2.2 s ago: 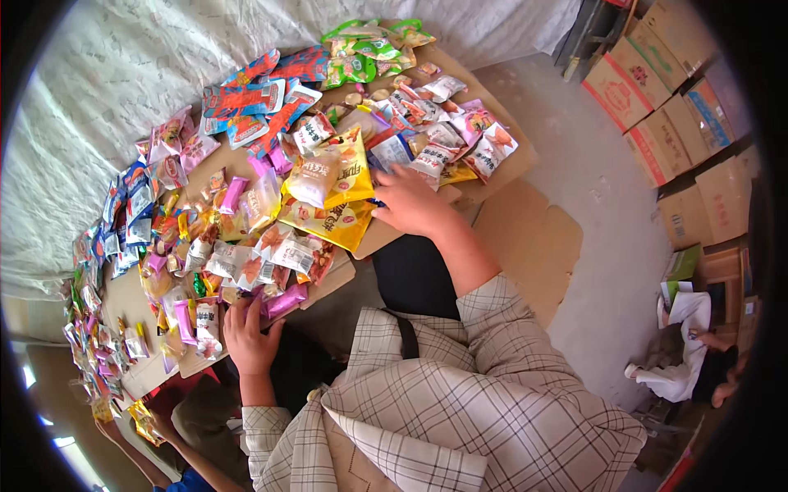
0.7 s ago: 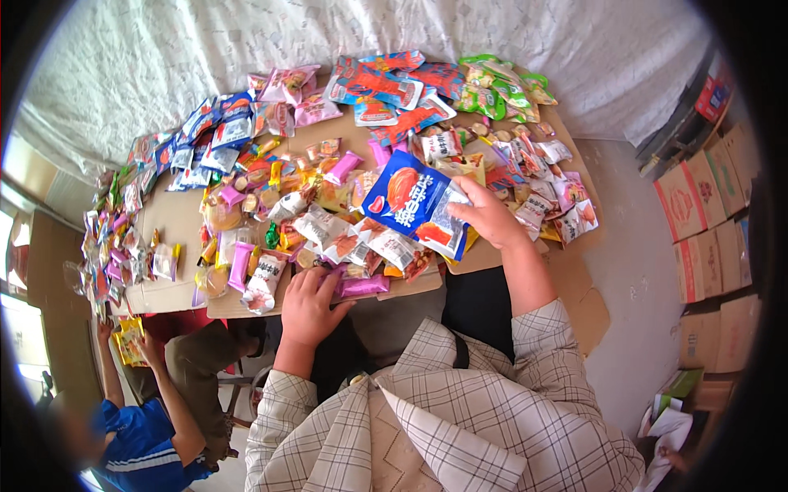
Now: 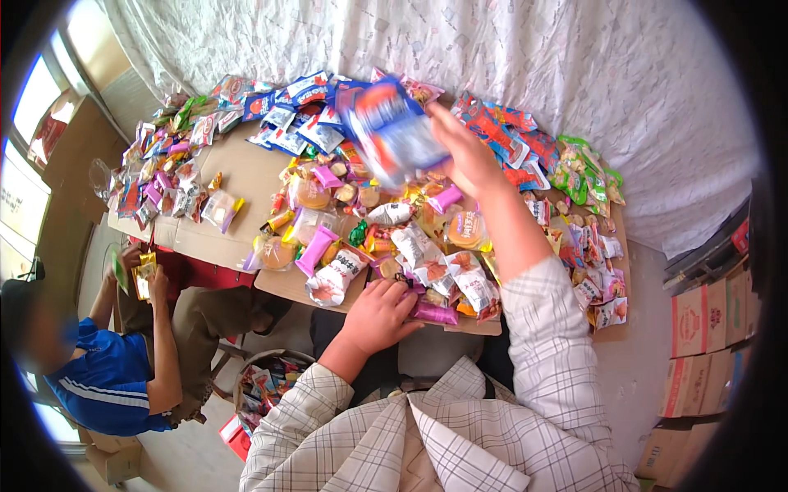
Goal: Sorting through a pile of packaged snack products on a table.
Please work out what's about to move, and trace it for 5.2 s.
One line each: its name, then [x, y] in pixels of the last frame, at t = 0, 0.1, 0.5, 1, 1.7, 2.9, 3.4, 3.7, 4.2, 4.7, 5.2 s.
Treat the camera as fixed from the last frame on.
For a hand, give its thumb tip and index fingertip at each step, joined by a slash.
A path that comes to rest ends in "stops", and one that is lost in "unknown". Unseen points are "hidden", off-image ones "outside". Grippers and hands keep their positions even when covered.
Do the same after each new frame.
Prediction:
blue snack bag: [389, 130] [345, 78] [348, 105] stops
pink snack bag: [612, 285] [612, 285] [612, 285] [612, 285] [612, 285] [637, 285] [520, 240] [457, 222] [391, 134] [384, 119] [384, 122]
white snack packet with black lettering: [474, 283] [474, 283] [465, 280] [548, 283] [550, 286] [550, 286] hidden hidden hidden hidden hidden
white and red snack packet: [609, 312] [609, 312] [609, 312] [609, 312] [599, 309] [584, 276] hidden hidden hidden hidden hidden
left hand: [420, 324]/[412, 300] [420, 324]/[412, 300] [410, 325]/[409, 296] [395, 318]/[398, 291] [388, 315]/[391, 290] [400, 320]/[399, 292] [411, 323]/[410, 294] [413, 324]/[413, 296] [420, 325]/[415, 302] stops
right hand: [426, 132]/[418, 124] [408, 110]/[403, 103] [470, 285]/[462, 264] [564, 296]/[568, 283] [586, 320]/[613, 313] [635, 300]/[635, 302] [543, 250]/[544, 248] [487, 227]/[485, 223] [418, 144]/[415, 142] [412, 134]/[408, 132] [407, 139]/[405, 139]

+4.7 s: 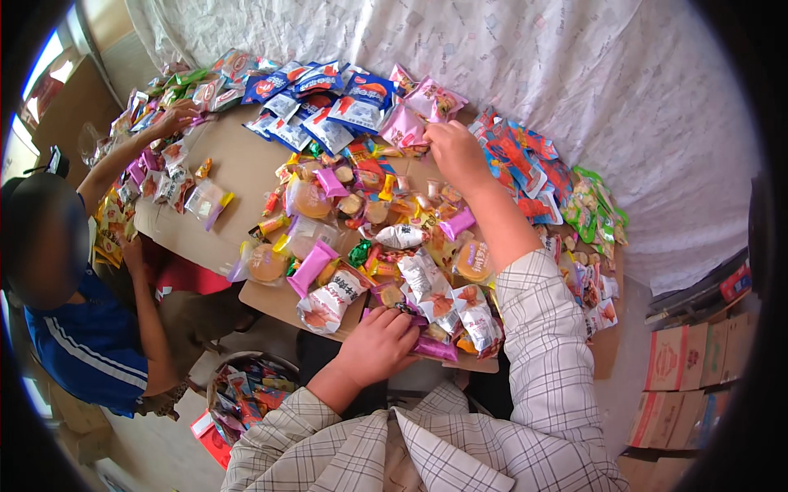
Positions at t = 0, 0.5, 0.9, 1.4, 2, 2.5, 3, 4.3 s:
pink snack bag: [404, 125] [403, 129] [403, 130] [414, 148] [419, 135] [417, 143] stops
right hand: [431, 146]/[427, 143] [425, 150]/[422, 150] [431, 150]/[426, 147] [442, 156]/[437, 155] [420, 158]/[414, 148] [433, 198]/[427, 185] [431, 250]/[433, 229] [459, 237]/[464, 227]

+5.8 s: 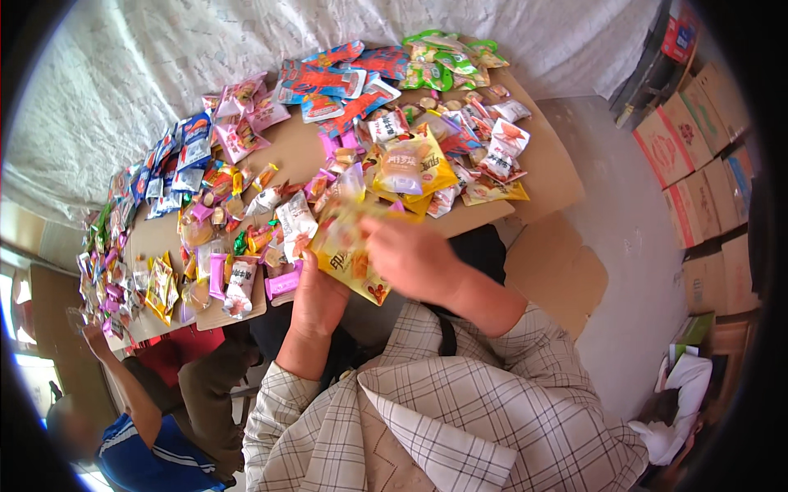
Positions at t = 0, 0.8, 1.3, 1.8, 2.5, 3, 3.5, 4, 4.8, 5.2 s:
white snack packet with black lettering: [446, 194] [446, 194] [446, 194] [446, 194] [446, 194] [446, 194] [446, 194] [446, 194] [424, 202] [444, 196]
yellow snack bags: [355, 256] [353, 270] [335, 274] [349, 286] [356, 291] [355, 293] [361, 293] [353, 269] [337, 302] [334, 304]
yellow snack bag: [430, 164] [443, 129] [333, 275] [349, 286] hidden hidden hidden hidden hidden hidden
yellow snack bag: hidden [420, 191] [416, 183] [376, 175] [388, 146] [351, 294] [359, 294] hidden hidden hidden
yellow snack bag: [495, 191] [495, 191] [495, 191] [495, 191] [495, 191] [516, 190] [491, 168] [338, 272] [324, 306] [319, 307]
left hand: [311, 249]/[330, 230] [327, 267]/[323, 245] [304, 274]/[304, 249] [316, 281]/[321, 262] [304, 273]/[332, 258] [329, 283]/[336, 266] [332, 283]/[340, 267] [323, 290]/[337, 259] [315, 309]/[318, 285] [311, 310]/[315, 287]
right hand: [374, 254]/[380, 249] [450, 156]/[454, 136] [385, 209]/[380, 193] [392, 189]/[392, 187] [405, 173]/[401, 168] [474, 195]/[466, 185] [519, 172]/[519, 168] [367, 317]/[362, 304] [399, 181]/[407, 168] [449, 183]/[451, 172]

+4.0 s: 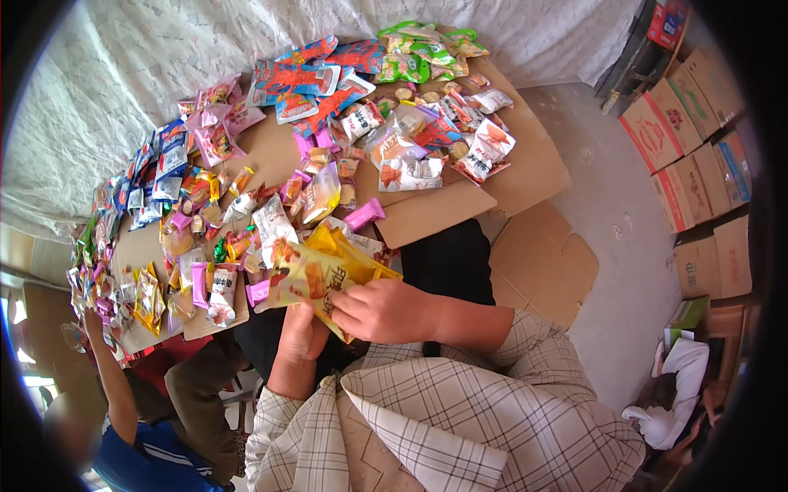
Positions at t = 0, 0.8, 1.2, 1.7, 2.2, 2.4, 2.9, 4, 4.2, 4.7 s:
white snack packet with black lettering: [410, 175] [399, 202] [421, 193] [421, 193] hidden hidden hidden hidden hidden hidden
yellow snack bags: [330, 273] [319, 306] [316, 308] [246, 322] [160, 343] [138, 332] [149, 305] [144, 251] stops
yellow snack bag: [314, 278] [306, 311] [301, 312] hidden hidden hidden hidden hidden hidden hidden
left hand: [303, 295]/[316, 262] [298, 313]/[300, 288] [294, 315]/[298, 291] [241, 340]/[239, 311] [171, 350]/[163, 339] [147, 336]/[144, 330] [153, 313]/[150, 323] [151, 259]/[142, 264] [142, 275]/[137, 285] [196, 312]/[178, 297]
right hand: [348, 321]/[343, 309] [377, 178]/[385, 164] [429, 177]/[430, 166] [402, 236]/[396, 220] [412, 218]/[404, 208] [413, 217]/[407, 208] [417, 216]/[412, 207] [421, 222]/[417, 212] [419, 222]/[415, 210] [412, 218]/[407, 210]

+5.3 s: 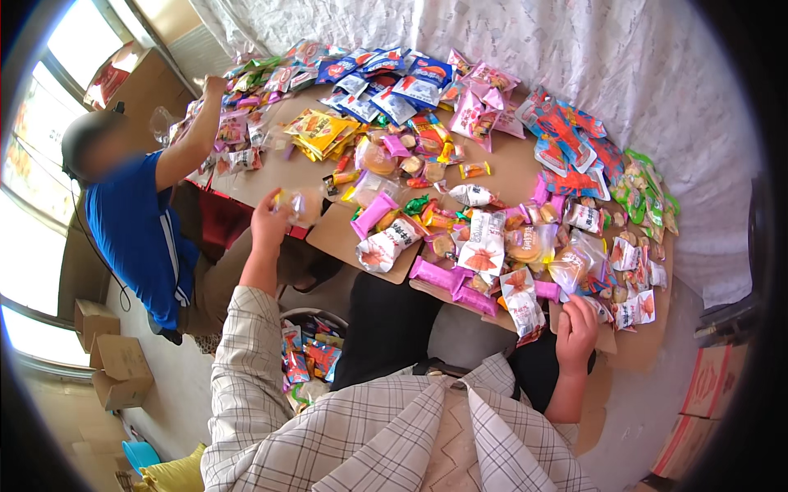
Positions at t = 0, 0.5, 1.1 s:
clear-wrapped round cake: [297, 205] [298, 175] [301, 174]
clear-wrapped round cake: [376, 156] [376, 156] [402, 170]
left hand: [288, 206]/[280, 188] [304, 187]/[295, 166] [391, 182]/[401, 162]

